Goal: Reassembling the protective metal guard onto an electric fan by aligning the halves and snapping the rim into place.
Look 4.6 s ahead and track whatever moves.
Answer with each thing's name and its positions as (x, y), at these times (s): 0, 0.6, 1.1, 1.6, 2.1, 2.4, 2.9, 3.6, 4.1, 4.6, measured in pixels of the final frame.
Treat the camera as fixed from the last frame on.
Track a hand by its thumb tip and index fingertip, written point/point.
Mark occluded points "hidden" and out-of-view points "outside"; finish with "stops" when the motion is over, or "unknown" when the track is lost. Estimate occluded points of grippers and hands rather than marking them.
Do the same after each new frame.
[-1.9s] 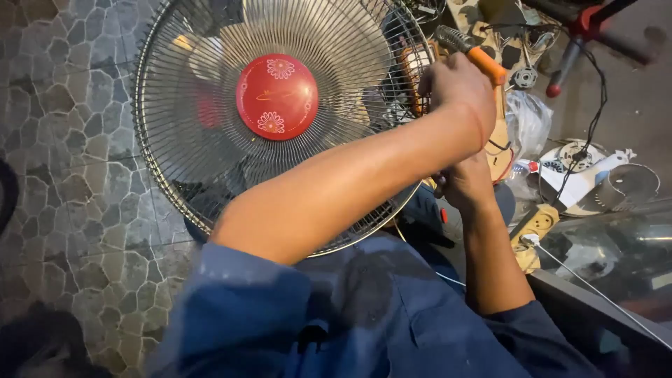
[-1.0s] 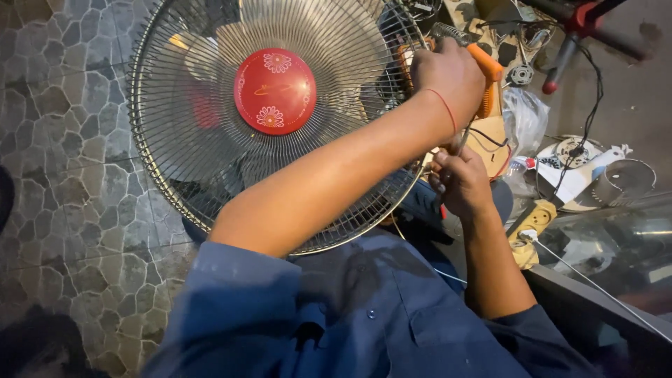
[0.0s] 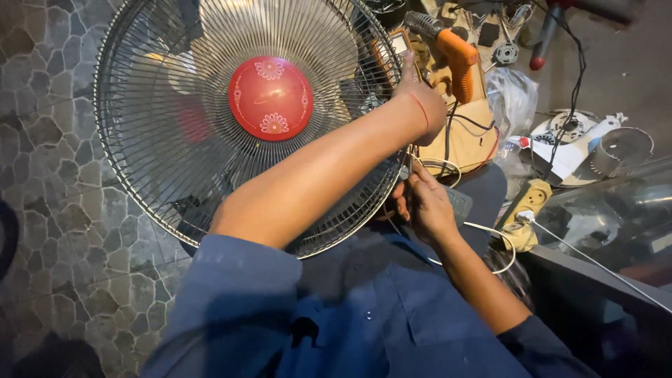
wire fan guard with red cap: (270, 98) (249, 98) (247, 100) (250, 100) stops
left hand: (417, 128)/(418, 121) (423, 108)/(430, 106) (423, 107)/(429, 105) (421, 108)/(428, 107) (418, 109)/(424, 108) (412, 111)/(423, 109) (417, 110)/(425, 109) (418, 109)/(425, 111) stops
right hand: (414, 176)/(404, 158) (420, 167)/(409, 146) (421, 163)/(412, 145) (419, 162)/(412, 156) (422, 163)/(410, 154) (421, 162)/(410, 153) (420, 163)/(409, 156) (420, 160)/(411, 160) (414, 163)/(414, 164) (414, 162)/(415, 161)

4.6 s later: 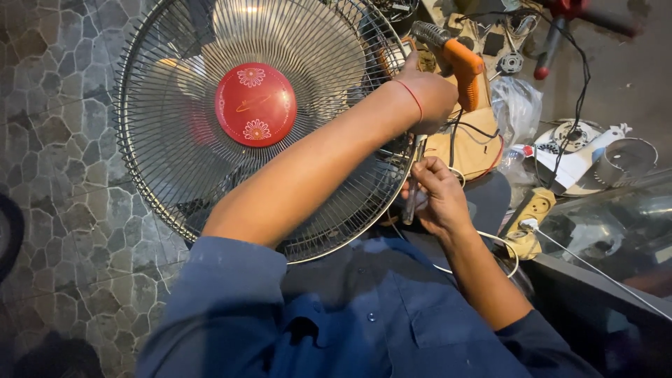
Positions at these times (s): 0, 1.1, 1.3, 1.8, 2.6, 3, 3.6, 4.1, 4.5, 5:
wire fan guard with red cap: (256, 104) (256, 104) (255, 100) (260, 116) (255, 109) (257, 111) (266, 113) (264, 118) (259, 120) (257, 121)
electric fan with blades and rear guard: (267, 100) (268, 100) (268, 101) (266, 114) (261, 107) (260, 111) (264, 126) (262, 130) stops
thin screwdriver: (413, 187) (423, 151) (417, 110) (432, 115) hidden hidden (434, 70) (436, 80) (436, 102) (437, 81)
left hand: (426, 114)/(429, 114) (435, 110)/(434, 106) (404, 73)/(413, 54) (414, 151)/(420, 132) (436, 91)/(421, 87) (426, 124)/(417, 110) (133, 190)/(134, 187) (141, 199)/(131, 187) (133, 198)/(133, 186) (141, 190)/(137, 180)
right hand: (417, 167)/(418, 166) (423, 133)/(422, 127) (423, 124)/(417, 122) (418, 116)/(415, 121) (420, 118)/(418, 120) (420, 118)/(417, 119) (414, 79)/(416, 83) (416, 83)/(417, 84) (414, 85)/(413, 86) (419, 86)/(418, 83)

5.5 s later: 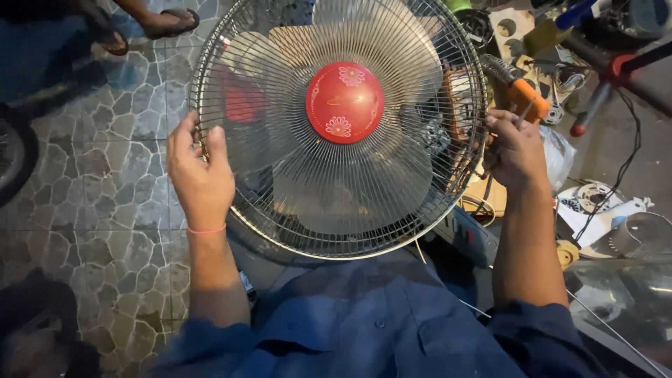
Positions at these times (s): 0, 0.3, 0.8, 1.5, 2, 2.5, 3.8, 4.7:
wire fan guard with red cap: (344, 103) (346, 103) (341, 103) (330, 120) (326, 118) (328, 117) (330, 107) (326, 116)
thin screwdriver: (506, 147) (499, 148) (493, 170) (505, 146) (503, 146) (500, 146) (496, 145) (493, 144)
left hand: (221, 128)/(198, 115) (191, 128)/(193, 127) (174, 136)/(184, 131) (177, 127)/(184, 122) (178, 127)/(184, 122) (179, 125)/(185, 124) (461, 119)/(460, 107) (434, 115)/(426, 76)
right hand: (492, 117)/(492, 115) (485, 119)/(482, 117) (494, 122)/(490, 120) (486, 144)/(483, 133) (483, 145)/(484, 134) (481, 142)/(482, 134) (480, 134)/(479, 128) (485, 124)/(481, 127)

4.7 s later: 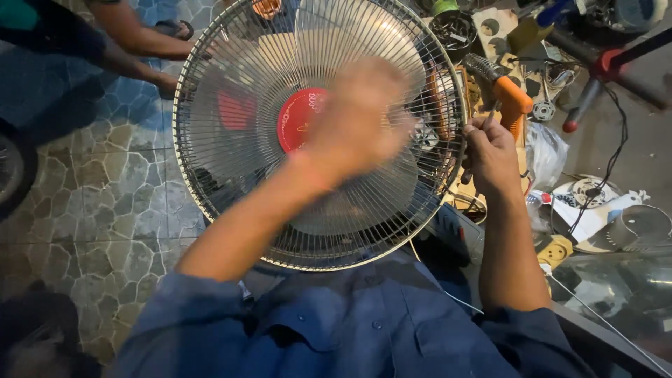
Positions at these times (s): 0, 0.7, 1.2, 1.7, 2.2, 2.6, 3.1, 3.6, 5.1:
wire fan guard with red cap: (313, 124) (316, 125) (323, 152) (326, 166) (318, 175) (323, 172) (313, 148) (312, 117) (308, 107)
thin screwdriver: (480, 145) (482, 145) (489, 131) (496, 117) hidden hidden hidden hidden (493, 108)
left hand: (413, 122)/(403, 85) (171, 118)/(175, 113) (165, 133)/(165, 118) (159, 138)/(171, 135) (159, 131)/(164, 125) (147, 125)/(158, 123) (163, 8)/(189, 27) (204, 23)/(191, 19) (466, 113)/(467, 84)
right hand: (471, 125)/(467, 128) (469, 95)/(466, 96) (480, 109)/(475, 98) (488, 117)/(484, 119) (474, 128)/(468, 120) (496, 127)/(490, 116) (534, 55)/(520, 56) (475, 66)/(473, 81) (474, 108)/(469, 81)

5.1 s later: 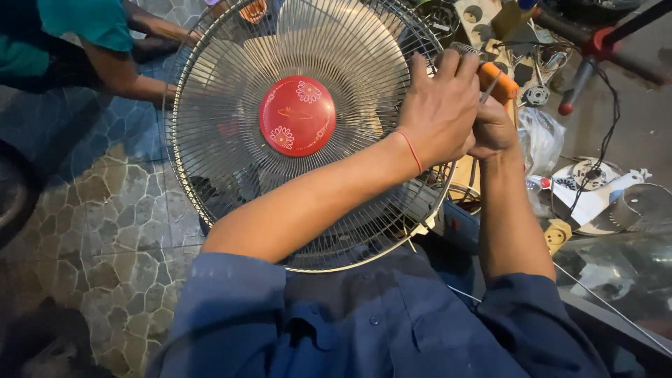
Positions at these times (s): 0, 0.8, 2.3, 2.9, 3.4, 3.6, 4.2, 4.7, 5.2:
thin screwdriver: (485, 105) (491, 117) (474, 20) (472, 24) (470, 24) (463, 17) outside outside outside
left hand: (457, 113)/(456, 83) (468, 93)/(463, 78) (466, 100)/(456, 82) (468, 101)/(459, 85) (469, 102)/(460, 84) (468, 102)/(459, 86) (469, 108)/(460, 82) stops
right hand: (466, 106)/(460, 79) (468, 94)/(460, 90) (440, 35)/(437, 43) (445, 36)/(438, 40) (440, 33)/(438, 43) (439, 30)/(433, 40) (416, 4)/(418, 26) (420, 5)/(422, 20) (425, 2)/(422, 19)

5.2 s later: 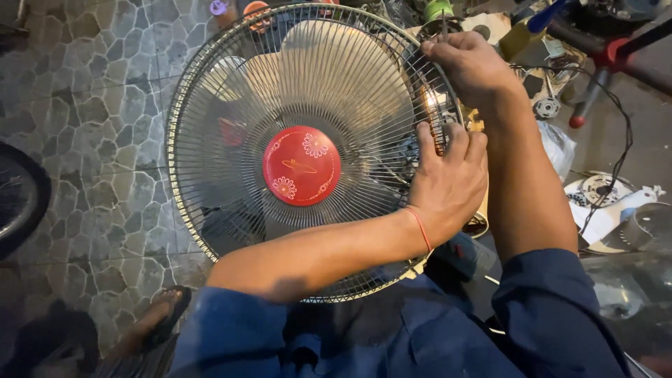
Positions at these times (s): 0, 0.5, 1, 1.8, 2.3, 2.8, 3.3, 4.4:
electric fan with blades and rear guard: (308, 138) (310, 140) (311, 138) (316, 139) (309, 149) (311, 156) (315, 166) (307, 161)
thin screwdriver: (444, 29) (449, 34) (451, 36) (466, 51) (493, 132) (485, 227) (465, 267) (474, 268)
left hand: (474, 160)/(467, 131) (477, 160)/(469, 133) (475, 159)/(468, 135) (477, 166)/(471, 146) (477, 147)/(468, 137) (477, 138)/(470, 124) (471, 148)/(468, 137) (157, 168)/(156, 153)
right hand: (429, 48)/(426, 63) (433, 46)/(432, 62) (436, 49)/(434, 65) (449, 67)/(439, 67) (466, 150)/(461, 145) (452, 242)/(455, 220) (438, 262)/(440, 249) (451, 257)/(463, 229)

